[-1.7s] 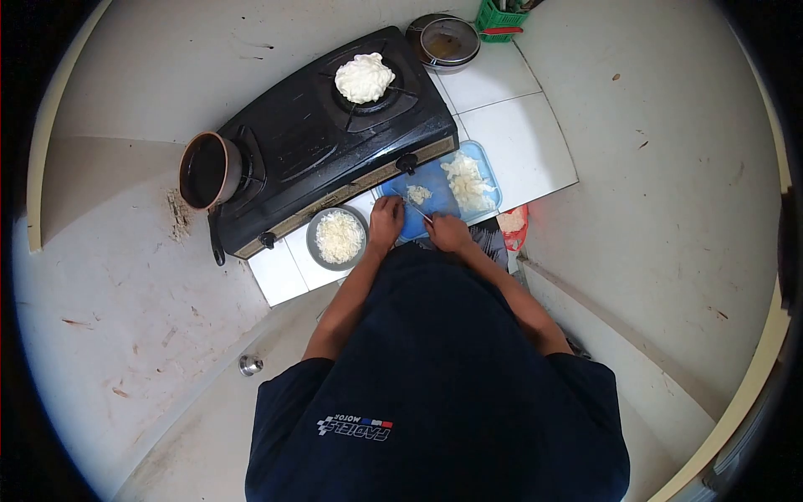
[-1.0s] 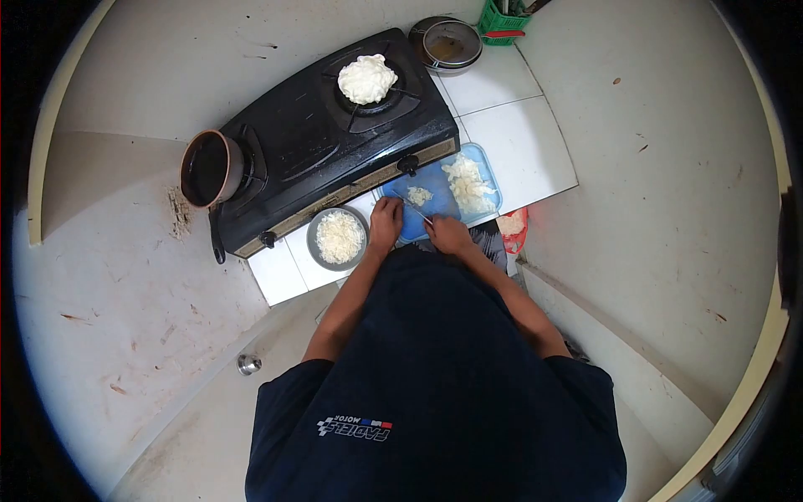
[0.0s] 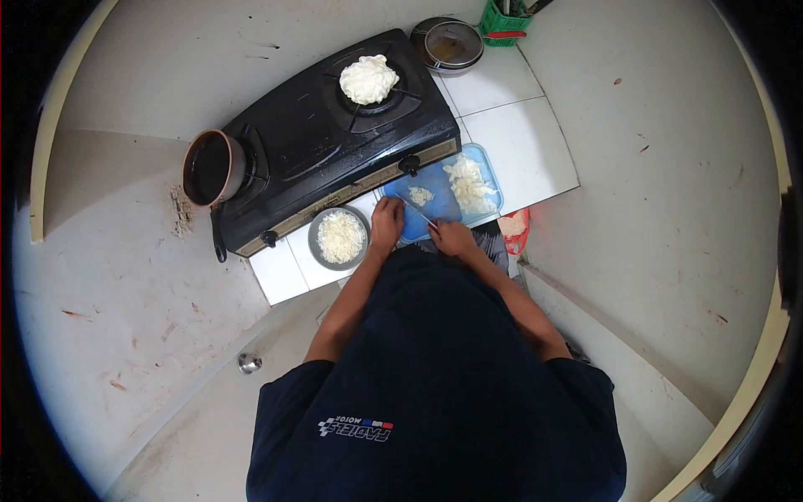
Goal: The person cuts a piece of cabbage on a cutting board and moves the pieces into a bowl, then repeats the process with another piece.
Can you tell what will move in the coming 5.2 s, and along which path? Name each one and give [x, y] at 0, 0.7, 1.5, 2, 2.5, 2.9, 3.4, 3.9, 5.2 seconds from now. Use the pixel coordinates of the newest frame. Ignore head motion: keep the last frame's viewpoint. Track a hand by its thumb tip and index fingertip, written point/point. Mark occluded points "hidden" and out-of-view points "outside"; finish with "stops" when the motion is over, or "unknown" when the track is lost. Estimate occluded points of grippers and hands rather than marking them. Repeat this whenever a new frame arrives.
kitchen knife with red and black handle: [423, 215] [421, 215] [421, 216] [423, 216] [425, 213] [425, 215] [435, 202] [458, 209] [441, 195]
left hand: [399, 206]/[401, 203] [400, 207]/[400, 204] [399, 208]/[400, 205] [398, 209]/[399, 205] [397, 209]/[399, 206] [393, 207]/[394, 205] [429, 220]/[437, 198] [416, 209]/[425, 184] [439, 230]/[451, 194]
right hand: [428, 228]/[439, 229] [427, 229]/[437, 230] [426, 231]/[437, 233] [428, 229]/[438, 230] [427, 225]/[438, 226] [429, 229]/[442, 230] [444, 220]/[455, 218] [472, 226]/[481, 225] [456, 205]/[457, 222]

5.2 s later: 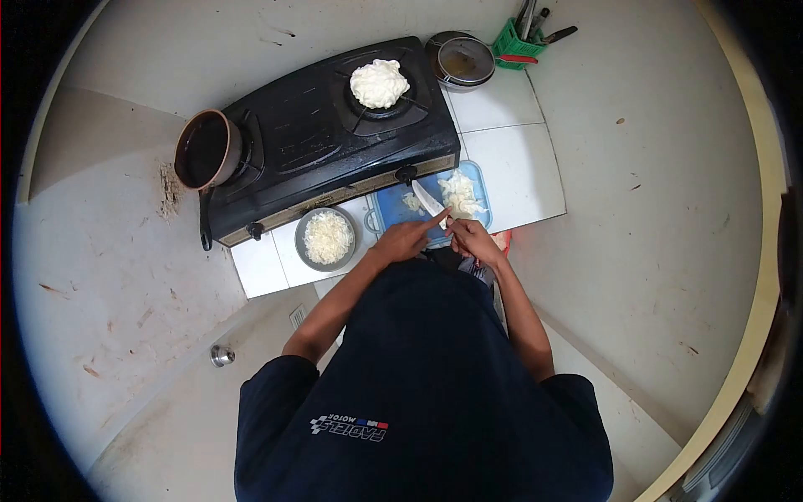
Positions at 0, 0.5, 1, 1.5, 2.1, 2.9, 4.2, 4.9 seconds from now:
kitchen knife with red and black handle: [435, 208] [456, 222] [454, 211] [448, 203] [497, 228] [500, 233] [445, 234] [449, 239]
white cabbage wedge: hidden hidden hidden hidden hidden [459, 191] [396, 235] [390, 224]
left hand: [429, 242]/[446, 209] [411, 232]/[420, 198] [393, 226]/[390, 201] [393, 223]/[392, 205] [456, 224]/[461, 205] [463, 195]/[466, 185] [395, 241]/[393, 220] [398, 225]/[388, 220]
right hand: [449, 220]/[447, 236] [466, 235]/[469, 248] [467, 215]/[471, 209] [464, 208]/[468, 201] [507, 245]/[508, 243] [508, 252]/[510, 247] [461, 245]/[461, 239] [464, 250]/[466, 245]

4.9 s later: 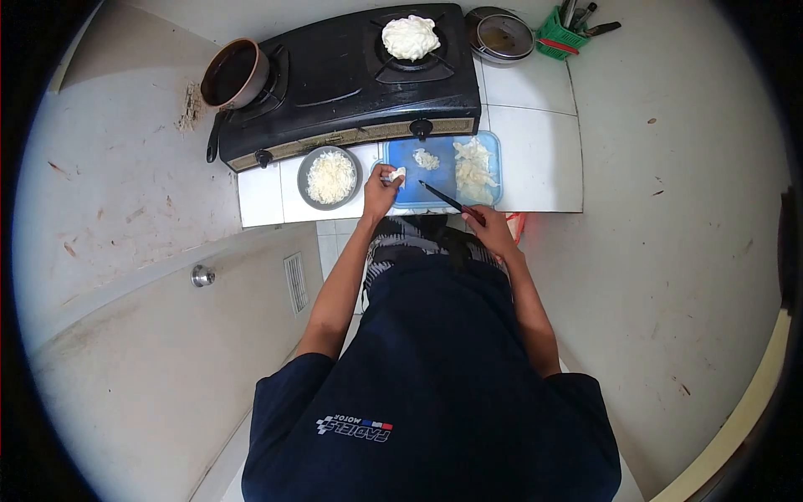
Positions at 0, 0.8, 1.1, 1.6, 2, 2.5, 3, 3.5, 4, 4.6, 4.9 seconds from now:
kitchen knife with red and black handle: [452, 202] [454, 199] [450, 195] [446, 189] [446, 190] [436, 191] [424, 189] [423, 189] [419, 188] [411, 179] [412, 178]
left hand: [403, 178]/[394, 171] [390, 179]/[395, 170] [391, 177]/[400, 167] [401, 175]/[396, 162] [408, 183]/[409, 175] stops
right hand: [465, 216]/[468, 213] [465, 212]/[468, 209] [461, 208]/[465, 204] [458, 202]/[462, 199] [458, 204]/[463, 204] [443, 209]/[455, 206] [430, 207]/[441, 203] [428, 207]/[439, 204] [425, 207]/[434, 204] [415, 197]/[426, 195] [415, 199]/[426, 198]

